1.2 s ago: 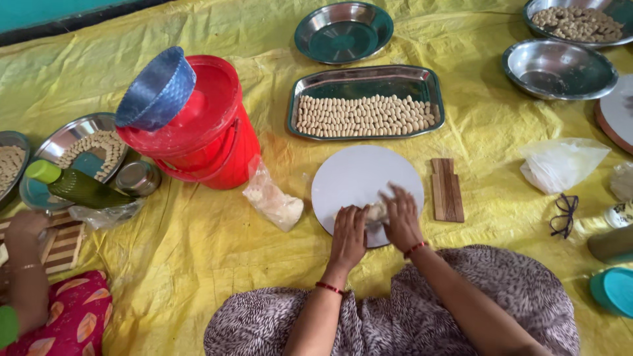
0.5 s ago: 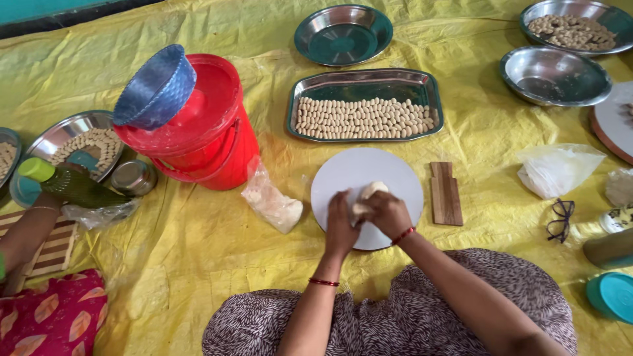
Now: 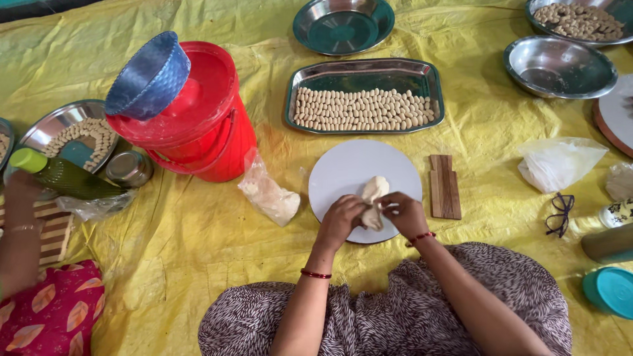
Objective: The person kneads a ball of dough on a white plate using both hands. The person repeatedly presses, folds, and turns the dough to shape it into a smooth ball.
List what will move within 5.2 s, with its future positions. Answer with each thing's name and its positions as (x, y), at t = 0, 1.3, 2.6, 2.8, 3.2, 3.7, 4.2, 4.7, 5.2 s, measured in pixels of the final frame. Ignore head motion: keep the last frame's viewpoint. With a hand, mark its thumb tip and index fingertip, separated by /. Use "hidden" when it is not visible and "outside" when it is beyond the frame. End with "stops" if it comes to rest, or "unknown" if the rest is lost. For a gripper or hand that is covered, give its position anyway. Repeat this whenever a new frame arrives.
ball of pale dough: (373, 203) (368, 192) (358, 202) (356, 187) (366, 175) (361, 188) (368, 182) hidden hidden
left hand: (361, 213)/(366, 204) (362, 189)/(360, 165) (359, 204)/(352, 174) (349, 168)/(349, 169) (351, 155)/(350, 159) (354, 202)/(354, 182) (359, 177)/(354, 169) (359, 188)/(356, 168) (363, 190)/(358, 175)
right hand: (381, 211)/(377, 201) (372, 192)/(375, 181) (366, 205)/(360, 173) (364, 179)/(360, 171) (357, 161)/(355, 158) (382, 203)/(366, 176) (365, 172)/(361, 167) (366, 185)/(361, 165) (378, 194)/(365, 173)

